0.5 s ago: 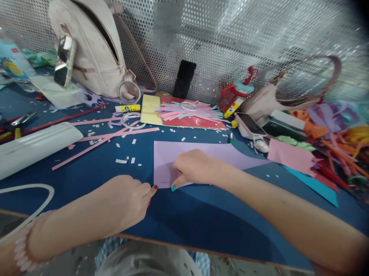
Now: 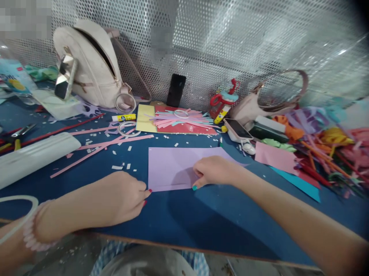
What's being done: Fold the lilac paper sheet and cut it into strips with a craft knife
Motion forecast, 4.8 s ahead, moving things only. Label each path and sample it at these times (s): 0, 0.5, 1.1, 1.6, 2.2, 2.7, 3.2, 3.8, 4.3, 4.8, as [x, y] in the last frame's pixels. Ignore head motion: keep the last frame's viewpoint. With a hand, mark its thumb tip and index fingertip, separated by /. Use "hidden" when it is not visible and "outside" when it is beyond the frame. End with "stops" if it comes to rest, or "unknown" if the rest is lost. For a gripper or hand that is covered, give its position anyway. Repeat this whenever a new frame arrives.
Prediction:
left hand: [146, 199]/[142, 201] [171, 188]/[170, 190] [174, 186]/[167, 188] [173, 188]/[187, 189] [172, 186]/[185, 191] [173, 186]/[184, 184] [171, 179]/[174, 177] [170, 180]/[176, 177] [170, 180]/[173, 178] [170, 183]/[175, 184]
right hand: [194, 187]/[202, 180] [198, 188]/[196, 190] [196, 186]/[196, 191] [199, 188]/[198, 193] [193, 188]/[195, 190] [175, 186]/[187, 182] [169, 187]/[182, 177] [178, 190]/[190, 185] [182, 187]/[184, 191] [188, 189]/[190, 192]

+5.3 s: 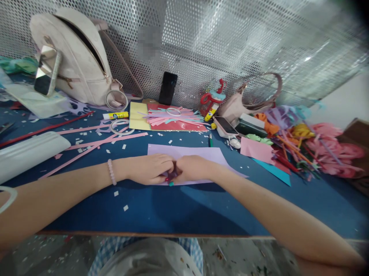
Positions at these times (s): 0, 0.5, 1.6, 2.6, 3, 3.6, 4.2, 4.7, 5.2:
lilac paper sheet: [187, 162] [187, 162] [185, 164] [187, 164] [187, 164] [187, 165] [186, 164] [195, 148] [205, 139]
left hand: [166, 178]/[167, 178] [166, 177]/[167, 176] [166, 177]/[167, 177] [170, 183]/[179, 185] [168, 183]/[179, 186] [167, 182]/[181, 185] [165, 162]/[169, 146] [164, 154]/[167, 135] [154, 135]/[161, 138]
right hand: [172, 184]/[178, 180] [168, 185]/[182, 182] [195, 185]/[199, 185] [207, 181]/[211, 186] [208, 182]/[212, 185] [227, 181]/[240, 183] [230, 178]/[233, 178] [240, 144]/[241, 145] [254, 138]/[245, 139]

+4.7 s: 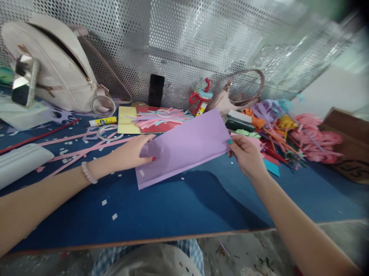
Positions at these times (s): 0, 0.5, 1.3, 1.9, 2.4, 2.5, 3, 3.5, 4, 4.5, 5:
lilac paper sheet: [183, 148] [190, 139] [178, 157] [175, 153] [185, 132] [172, 146] [161, 171] stops
left hand: [153, 157]/[155, 137] [136, 140]/[146, 141] [145, 136]/[144, 133] [143, 131]/[141, 128] [118, 135]/[132, 121] [112, 167]/[137, 149] [173, 201]/[179, 199] [190, 194]/[201, 197] [187, 190]/[199, 197] stops
right hand: [226, 141]/[228, 142] [238, 133]/[231, 135] [215, 140]/[218, 133] [215, 141]/[217, 135] [242, 147]/[251, 150] [232, 168]/[235, 175] [213, 193]/[214, 197] [213, 192]/[214, 196] [213, 192]/[213, 196] [223, 191]/[218, 192] [213, 222]/[209, 200]

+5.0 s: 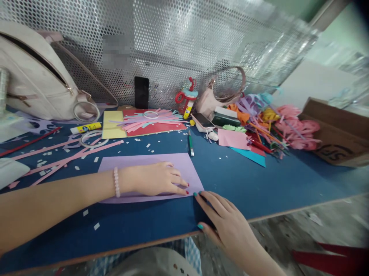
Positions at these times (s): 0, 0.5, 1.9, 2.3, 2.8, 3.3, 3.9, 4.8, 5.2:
left hand: [174, 188]/[186, 195] [171, 189]/[180, 192] [160, 192]/[174, 199] [159, 190]/[173, 197] [154, 193]/[160, 193] [150, 195]/[161, 199] [155, 197]/[149, 195] [140, 194]/[156, 200] [139, 198]/[158, 198]
right hand: [200, 219]/[196, 198] [176, 248]/[185, 197] [188, 189]/[185, 195] [184, 190]/[185, 194] [178, 191]/[182, 193] [175, 191]/[173, 195] [174, 189]/[173, 195] [144, 221]/[145, 202] [159, 214]/[149, 199]

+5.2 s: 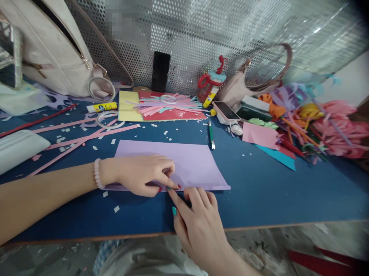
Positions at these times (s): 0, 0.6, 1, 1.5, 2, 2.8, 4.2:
lilac paper sheet: [165, 163] [166, 164] [166, 164] [166, 164] [166, 163] [165, 164] [173, 173]
left hand: [158, 187]/[177, 190] [163, 193]/[175, 180] [158, 191]/[169, 189] [157, 189]/[168, 191] [156, 188]/[167, 190] [156, 188]/[166, 190] [158, 198]/[175, 182]
right hand: [180, 207]/[168, 190] [188, 185]/[185, 188] [186, 182]/[184, 189] [174, 205]/[167, 194] [169, 216]/[166, 194] [241, 205]/[232, 193] [209, 131]/[210, 120]

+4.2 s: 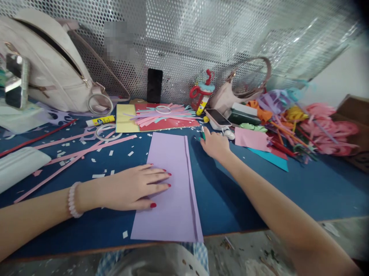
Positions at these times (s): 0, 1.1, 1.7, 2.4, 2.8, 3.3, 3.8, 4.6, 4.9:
green craft knife: [203, 136] [251, 239] [247, 237] [224, 232] [225, 231] [223, 230] [222, 225] [220, 220] [220, 232]
left hand: [154, 207]/[171, 189] [195, 220]/[200, 218] [199, 200]/[208, 193] [198, 224]/[213, 203] [201, 238]/[214, 208] [199, 241]/[213, 214] [196, 240]/[213, 215] [187, 207]/[200, 187] [188, 226]/[206, 201]
right hand: [202, 138]/[203, 128] [275, 253]/[244, 233] [275, 258]/[242, 237] [251, 253]/[221, 236] [256, 255]/[226, 239] [256, 256]/[223, 235] [255, 249]/[225, 232] [246, 242]/[223, 227] [247, 254]/[222, 236]

